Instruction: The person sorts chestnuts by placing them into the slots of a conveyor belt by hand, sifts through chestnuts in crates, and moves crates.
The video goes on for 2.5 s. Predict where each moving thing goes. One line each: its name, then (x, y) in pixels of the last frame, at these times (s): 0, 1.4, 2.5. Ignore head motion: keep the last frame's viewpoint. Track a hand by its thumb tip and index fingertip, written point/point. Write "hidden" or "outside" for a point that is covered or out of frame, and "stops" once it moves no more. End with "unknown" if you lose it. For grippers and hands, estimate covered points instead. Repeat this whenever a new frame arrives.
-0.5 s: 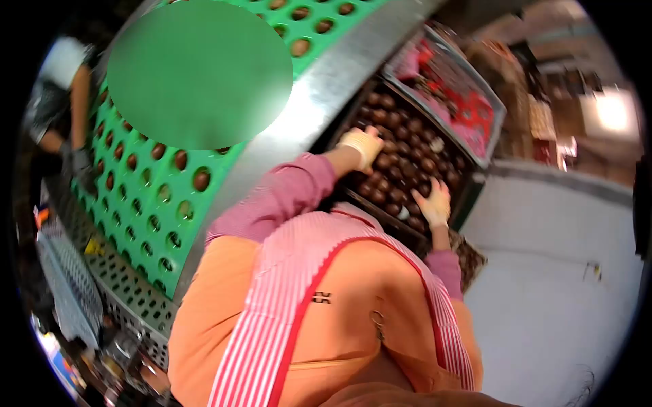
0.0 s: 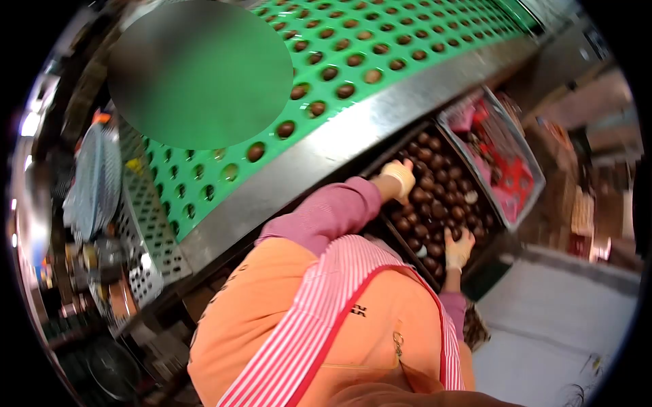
handful of brown chestnuts: hidden (200, 169) (256, 67)
handful of brown chestnuts: hidden (312, 130) (323, 87)
left hand: (402, 204)/(402, 179) (192, 172)/(201, 158) (269, 83)/(260, 65)
right hand: (447, 231)/(462, 227) (299, 136)/(307, 126) (313, 94)/(329, 74)

